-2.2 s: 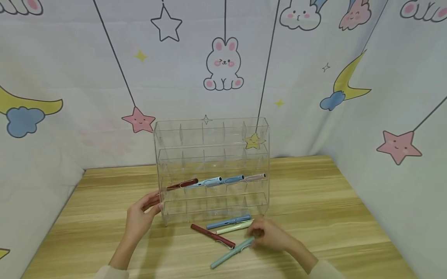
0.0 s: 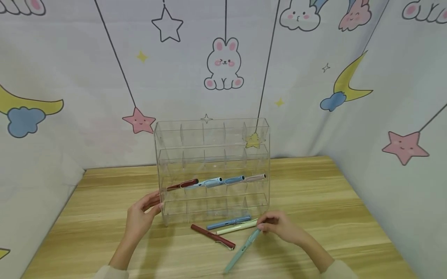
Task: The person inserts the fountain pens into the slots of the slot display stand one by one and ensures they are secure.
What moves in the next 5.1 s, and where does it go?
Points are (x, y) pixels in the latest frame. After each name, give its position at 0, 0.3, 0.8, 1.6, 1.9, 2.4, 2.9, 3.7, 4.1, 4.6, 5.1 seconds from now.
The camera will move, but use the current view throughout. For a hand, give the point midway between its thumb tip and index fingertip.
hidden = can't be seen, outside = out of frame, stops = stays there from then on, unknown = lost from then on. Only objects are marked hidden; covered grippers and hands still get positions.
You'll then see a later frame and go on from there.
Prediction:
teal green fountain pen: (243, 250) (258, 219) (281, 186) (272, 177) (269, 177) (269, 177) (269, 176) stops
right hand: (254, 225) (269, 203) (295, 177) (279, 170) (274, 170) (271, 171) (272, 172) (271, 176) (252, 202) (225, 232) (220, 240)

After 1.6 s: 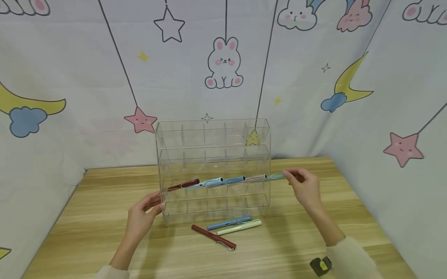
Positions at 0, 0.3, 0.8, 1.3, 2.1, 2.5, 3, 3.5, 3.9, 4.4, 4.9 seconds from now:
dark red fountain pen: (214, 236) (214, 236) (214, 236) (214, 236) (214, 236) (214, 236) (214, 236) (212, 233) (213, 233) (211, 232) (213, 227)
right hand: (279, 171) (275, 171) (271, 171) (273, 173) (272, 176) (253, 202) (225, 232) (220, 240) (221, 239) (221, 232) (223, 221)

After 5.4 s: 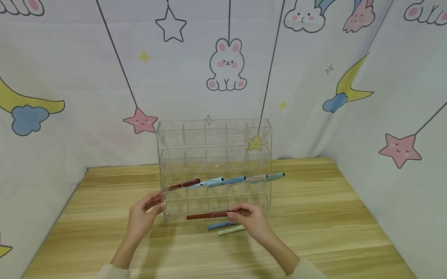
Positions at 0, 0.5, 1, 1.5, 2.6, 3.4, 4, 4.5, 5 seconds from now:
dark red fountain pen: (211, 215) (205, 207) (196, 209) (191, 209) (188, 210) stops
right hand: (224, 211) (214, 203) (202, 207) (195, 208) (196, 208) (224, 220) (247, 223) (249, 227) (249, 230)

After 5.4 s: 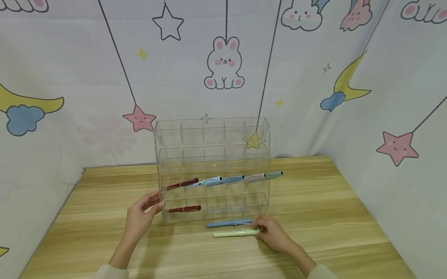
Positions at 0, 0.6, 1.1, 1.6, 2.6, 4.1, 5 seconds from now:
pale yellow-green fountain pen: (236, 233) (234, 239) (230, 208) (222, 205) (207, 207) stops
right hand: (249, 231) (247, 234) (246, 209) (232, 204) (212, 204) (217, 205) (239, 224)

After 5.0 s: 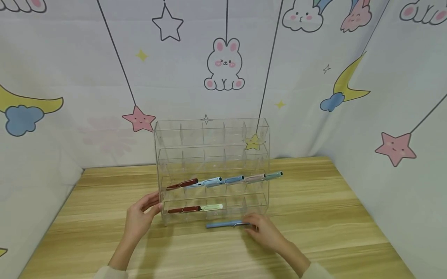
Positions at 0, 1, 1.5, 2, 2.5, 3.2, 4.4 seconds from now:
blue fountain pen: (228, 224) (229, 227) (229, 231) (237, 220) (244, 206) (231, 205) (231, 205)
right hand: (239, 224) (239, 229) (240, 230) (250, 218) (252, 206) (232, 202) (264, 195)

